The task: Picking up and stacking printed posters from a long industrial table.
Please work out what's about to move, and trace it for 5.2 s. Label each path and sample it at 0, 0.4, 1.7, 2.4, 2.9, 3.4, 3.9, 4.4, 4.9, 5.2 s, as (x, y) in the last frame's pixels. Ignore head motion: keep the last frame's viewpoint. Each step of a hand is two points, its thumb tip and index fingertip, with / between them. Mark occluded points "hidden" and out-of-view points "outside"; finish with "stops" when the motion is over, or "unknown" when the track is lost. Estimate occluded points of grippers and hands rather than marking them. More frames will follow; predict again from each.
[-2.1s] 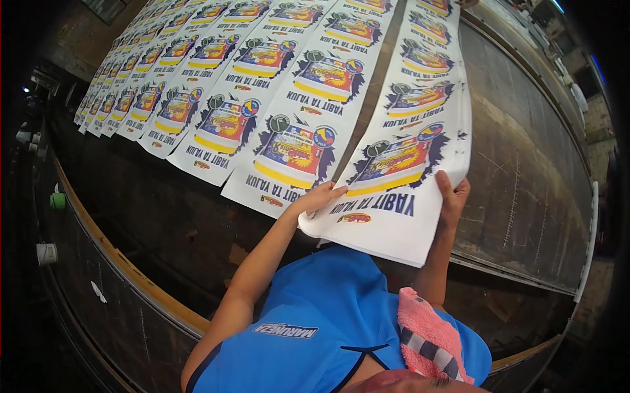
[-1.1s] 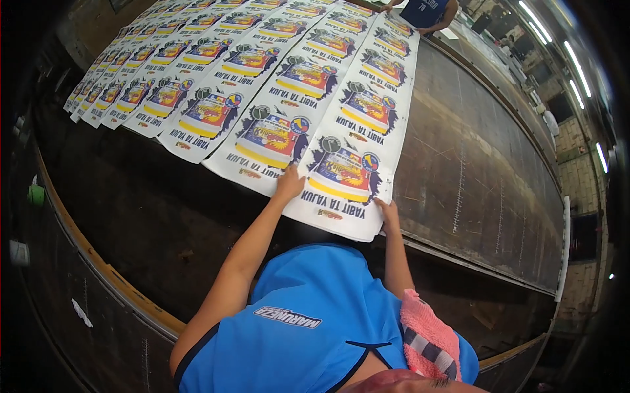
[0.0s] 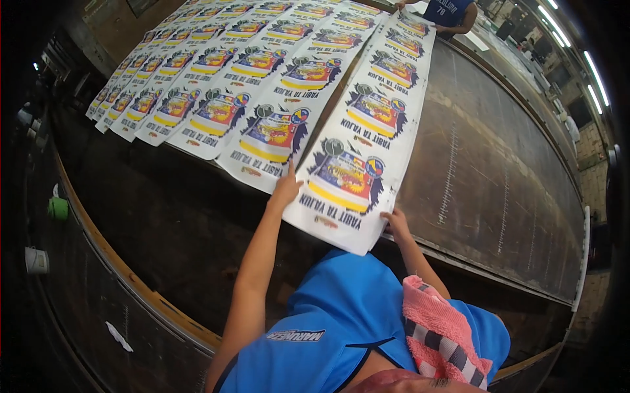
stack of printed poster strips: (372, 120) (371, 112) (295, 86) (269, 69) (222, 58) (237, 58) (249, 72) (235, 69) (191, 47) (158, 39)
printed poster strip: (254, 64) (254, 64) (254, 64) (243, 66) (217, 49) (217, 49) hidden hidden hidden hidden
printed poster strip: (210, 61) (210, 61) (210, 61) (210, 61) (210, 61) (210, 61) (210, 61) (207, 59) (186, 56) (189, 63)
left hand: (306, 182)/(292, 159) (306, 187)/(303, 178) (226, 145)/(220, 127) (223, 163)/(222, 147) (184, 119)/(185, 115) (175, 133)/(170, 123) (166, 125)/(157, 115) (163, 98)/(167, 97) (138, 86)/(142, 85) (140, 101)/(143, 99)
right hand: (384, 214)/(384, 208) (378, 206)/(374, 206) (299, 164)/(305, 162) (290, 101)/(297, 98) (220, 85)/(227, 81) (222, 123)/(230, 123) (230, 152)/(248, 151) (223, 143)/(230, 142) (188, 70)/(200, 65) (151, 36)/(166, 28)

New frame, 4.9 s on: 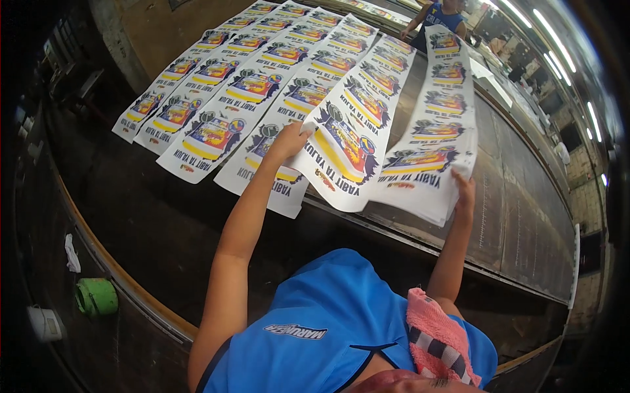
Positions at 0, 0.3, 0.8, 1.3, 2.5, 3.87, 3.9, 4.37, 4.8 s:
stack of printed poster strips: (438, 133) (443, 117) (349, 111) (348, 112) (304, 97) (236, 73) (235, 71) (215, 46) (216, 44)
printed poster strip: (364, 108) (359, 115) (293, 227) hidden hidden hidden hidden hidden hidden
left hand: (310, 132)/(305, 130) (289, 151)/(285, 146) (264, 159)/(275, 171) (298, 162)/(303, 152) (247, 164)/(251, 157) (174, 117)/(165, 111) (172, 116)/(162, 111) (161, 127)/(154, 121) (161, 129)/(156, 124)
right hand: (453, 171)/(454, 165) (476, 132)/(477, 126) (346, 182)/(348, 178) (347, 201)/(349, 200) (313, 173)/(321, 173) (250, 78)/(266, 71) (249, 75)/(265, 67) (227, 36)/(244, 31) (222, 46)/(239, 40)

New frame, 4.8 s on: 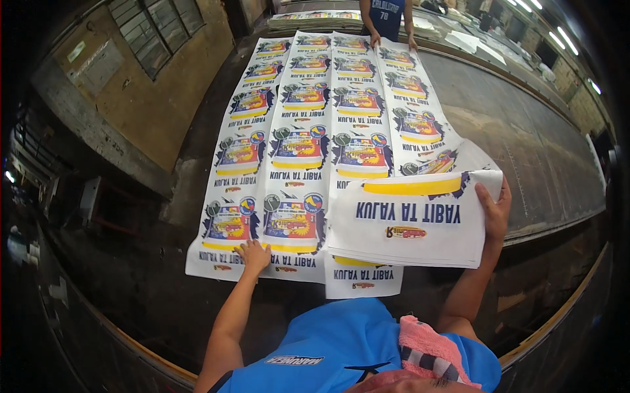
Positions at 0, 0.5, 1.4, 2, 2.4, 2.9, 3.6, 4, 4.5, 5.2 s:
stack of printed poster strips: (418, 157) (419, 157) (357, 157) (364, 159) (363, 158) (361, 157) (365, 158) stops
printed poster strip: (239, 155) (243, 155) (245, 159) (255, 138) (261, 105) (237, 32) (258, 10) (271, 57) (254, 10) (292, 132)
left hand: (269, 247)/(253, 241) (257, 227)/(239, 214) (230, 230)/(215, 221) (250, 195)/(246, 181) (242, 97)/(242, 92) outside unknown
right hand: (480, 183)/(485, 171) (482, 184)/(490, 169) (400, 263)/(413, 256) (403, 264)/(417, 263) stops

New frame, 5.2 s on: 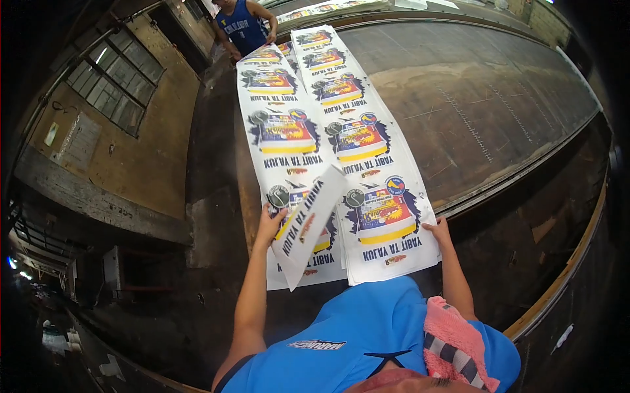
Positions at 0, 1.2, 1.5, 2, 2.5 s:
stack of printed poster strips: (359, 142) (358, 148) (364, 150) (382, 163) (363, 157)
printed poster strip: (283, 142) (283, 167) (274, 154) (333, 140) hidden
left hand: (286, 210)/(275, 202) (264, 241)/(260, 243) (243, 212)/(243, 213) (304, 215)/(303, 215) (326, 227)/(322, 223)
right hand: (423, 226)/(434, 221) (423, 221)/(433, 218) (426, 225)/(434, 221) (453, 254)/(455, 249) (471, 280)/(472, 275)

